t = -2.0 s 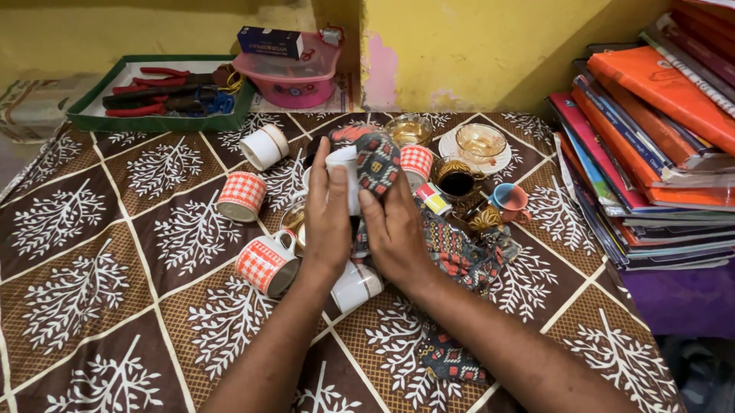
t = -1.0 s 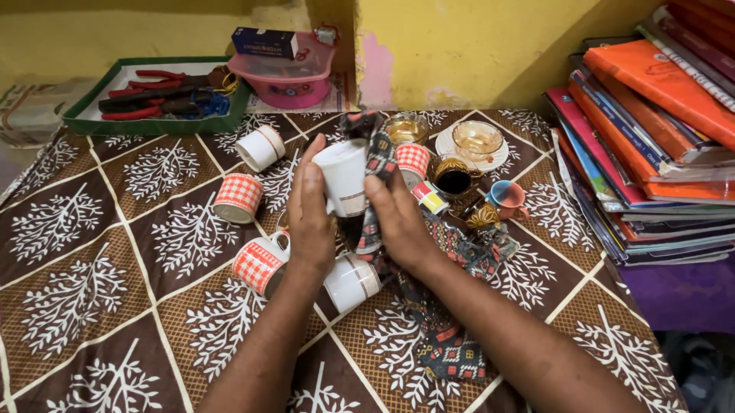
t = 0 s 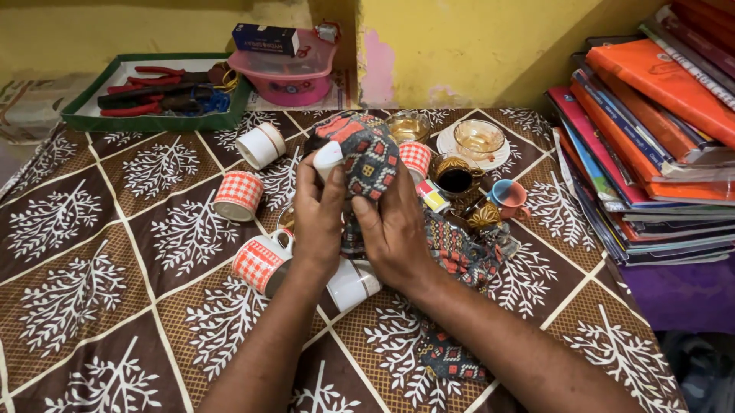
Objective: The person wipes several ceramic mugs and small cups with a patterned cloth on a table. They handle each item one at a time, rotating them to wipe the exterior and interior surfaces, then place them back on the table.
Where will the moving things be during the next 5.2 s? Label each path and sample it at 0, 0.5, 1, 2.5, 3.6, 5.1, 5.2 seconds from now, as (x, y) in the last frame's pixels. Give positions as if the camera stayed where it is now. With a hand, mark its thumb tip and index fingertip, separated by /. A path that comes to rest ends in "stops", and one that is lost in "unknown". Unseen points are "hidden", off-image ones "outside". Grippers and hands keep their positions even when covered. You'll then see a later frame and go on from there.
white mug with beige band: (331, 161) (342, 178) (322, 162) (337, 175) (339, 171) (331, 216) (336, 215)
dark patterned cloth: (436, 237) (438, 242) (435, 238) (434, 243) (393, 227) (444, 241) (444, 242)
left hand: (338, 170)/(336, 151) (317, 171)/(337, 146) (330, 171)/(347, 156) (306, 171)/(328, 154) (340, 171)/(320, 142) (312, 169)/(329, 164) (317, 168)/(332, 165)
right hand: (359, 198)/(365, 162) (362, 194)/(364, 169) (350, 200)/(372, 160) (372, 186)/(358, 174) (409, 159)/(376, 164) (356, 214)/(360, 150) (365, 202)/(365, 151)

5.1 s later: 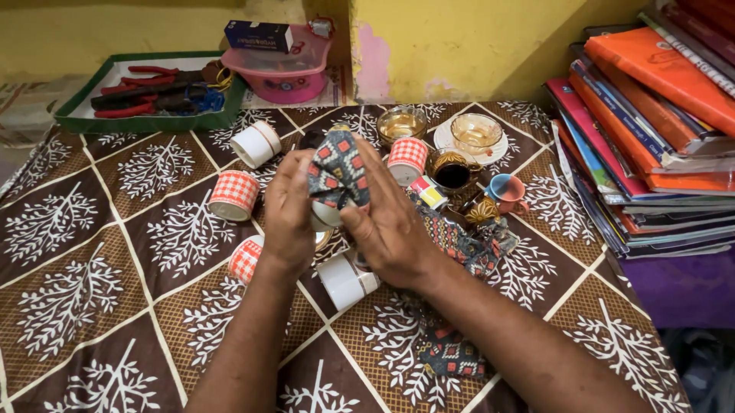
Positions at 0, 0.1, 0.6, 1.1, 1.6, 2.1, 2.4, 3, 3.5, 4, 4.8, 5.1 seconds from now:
white mug with beige band: (326, 211) (331, 210) (305, 166) (332, 212) (320, 177) (301, 168) (338, 214) (341, 189) (309, 167) (341, 194) (317, 167) (333, 158)
dark patterned cloth: (440, 235) (440, 235) (423, 233) (441, 237) (432, 237) (430, 235) (441, 237) (438, 239) (431, 239) (404, 251) (423, 236) (432, 237)
left hand: (305, 164)/(323, 159) (310, 163)/(326, 160) (276, 151)/(300, 148) (314, 166)/(329, 165) (286, 155)/(307, 152) (298, 160)/(315, 159) (327, 175)/(335, 167) (311, 167)/(328, 163) (318, 170)/(325, 161) (323, 173)/(334, 170) (261, 157)/(300, 145) (294, 162)/(327, 150)
right hand: (349, 209)/(353, 144) (359, 197)/(358, 144) (347, 221)/(344, 171) (357, 195)/(345, 149) (363, 190)/(347, 176) (333, 216)/(328, 171) (357, 188)/(346, 150) (384, 179)/(365, 187) (333, 225)/(325, 182) (384, 171)/(360, 169) (334, 211)/(351, 182) (342, 200)/(353, 174)

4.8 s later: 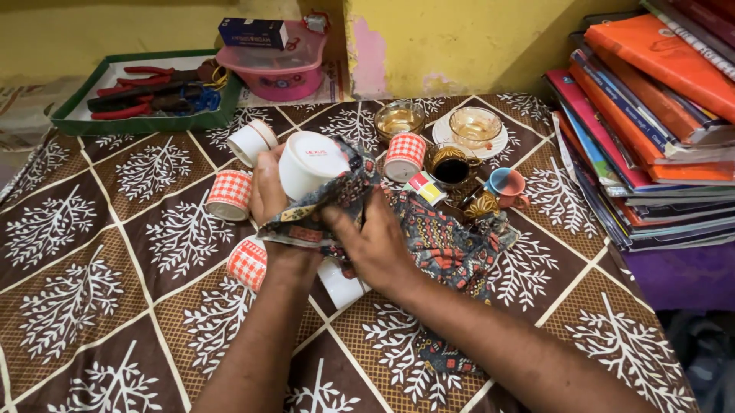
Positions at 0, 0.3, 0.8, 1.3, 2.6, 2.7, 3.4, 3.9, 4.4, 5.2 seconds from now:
white mug with beige band: (311, 165) (327, 155) (333, 176) (324, 184) (341, 176) (340, 162) (344, 167) (337, 173) (329, 164) (337, 162)
dark patterned cloth: (420, 232) (429, 233) (446, 238) (447, 239) (439, 239) (439, 240) (445, 241) (419, 279) (419, 282) (415, 278)
left hand: (253, 156)/(294, 143) (287, 160)/(321, 148) (293, 161)/(324, 153) (326, 164)/(308, 140) (308, 161)/(313, 137) (313, 165)/(313, 135) (359, 183)/(305, 129) (294, 169)/(309, 129) (287, 163)/(297, 129) (291, 161)/(319, 134)
right hand: (329, 209)/(346, 179) (337, 198)/(348, 171) (380, 169)/(361, 166) (376, 167)/(365, 180) (369, 177)/(370, 150) (360, 178)/(357, 170) (379, 167)/(370, 158) (385, 163)/(355, 180) (382, 166)/(356, 185) (375, 177)/(371, 157)

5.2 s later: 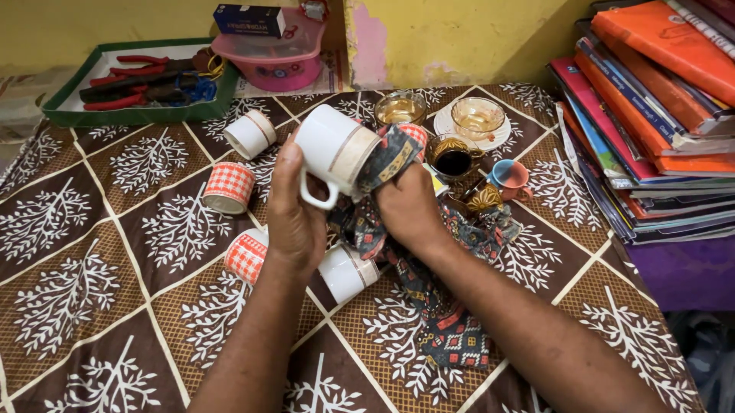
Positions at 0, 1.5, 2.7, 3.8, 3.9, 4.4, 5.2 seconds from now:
white mug with beige band: (336, 150) (327, 174) (342, 170) (285, 149) (276, 150) (278, 152) (79, 201)
dark patterned cloth: (416, 270) (401, 235) (431, 278) (414, 267) (413, 271) (403, 262) (381, 219)
left hand: (289, 149)/(318, 122) (292, 141)/(329, 146) (293, 142)/(337, 140) (249, 135)/(284, 124) (247, 136)/(285, 122) (269, 148)/(288, 127) (196, 210)/(146, 162)
right hand: (375, 167)/(372, 147) (372, 158)/(366, 140) (366, 201)/(334, 183) (352, 180)/(354, 140) (340, 189)/(333, 134) (346, 168)/(335, 154) (209, 200)/(182, 163)

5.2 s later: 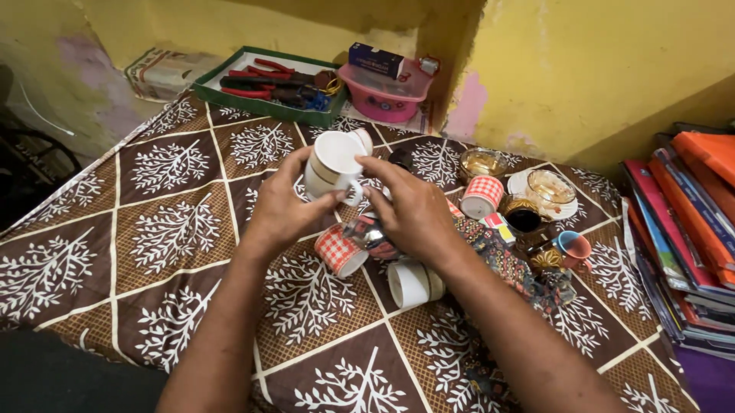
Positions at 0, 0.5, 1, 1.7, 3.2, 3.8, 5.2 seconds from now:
white mug with beige band: (334, 165) (287, 150) (287, 148) hidden (318, 153) stops
dark patterned cloth: (482, 252) (462, 243) (462, 243) (470, 239) (438, 233) (475, 242) (501, 241)
white mug with gold stripes: (362, 140) (362, 140) (362, 140) (362, 140) (363, 114) (408, 151) (381, 175)
left hand: (343, 197)/(316, 150) (303, 170)/(268, 149) (301, 165)/(264, 149) (332, 146)/(312, 118) (374, 133)/(344, 94) (398, 158)/(399, 132) (364, 168)/(383, 147)
right hand: (366, 192)/(359, 159) (348, 200)/(340, 182) (344, 199)/(337, 181) (351, 211)/(353, 205) (422, 161)/(422, 168) (493, 161)/(480, 152) (565, 155)/(552, 157)

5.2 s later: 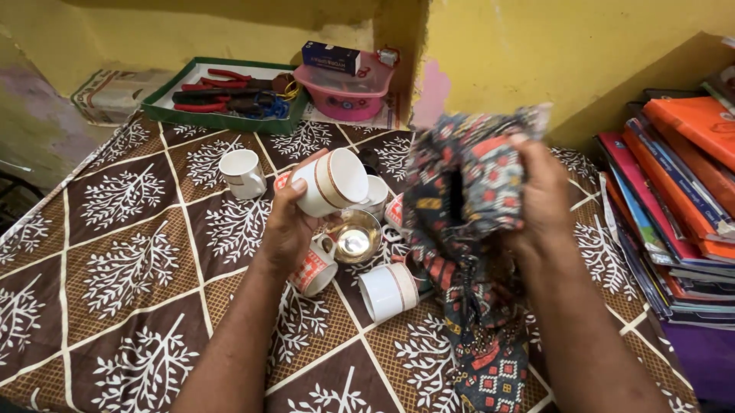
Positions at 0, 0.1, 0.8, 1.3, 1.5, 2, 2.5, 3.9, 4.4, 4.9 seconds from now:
dark patterned cloth: (465, 235) (477, 235) (433, 284) (480, 266) (485, 269) (484, 267) (480, 266) (470, 268) (476, 269) (468, 267)
white mug with gold stripes: (331, 182) (333, 184) (334, 202) (352, 212) (352, 207) (355, 206) (356, 213) (360, 222) stops
left hand: (302, 181)/(326, 154) (304, 183)/(328, 155) (323, 189)/(351, 166) (339, 195)/(360, 177) (328, 187)/(351, 176) (326, 183)/(358, 181) (337, 195)/(361, 184) (328, 187)/(355, 193) (323, 177)/(363, 187) (323, 188)/(353, 197)
right hand: (512, 141)/(500, 145) (535, 134)/(519, 136) (394, 231)/(388, 218) (385, 256)/(385, 244) (382, 236)/(380, 223) (366, 266)/(365, 226) (368, 269)/(366, 236) (362, 269)/(352, 235) (378, 273)/(369, 245) (360, 267)/(356, 240)

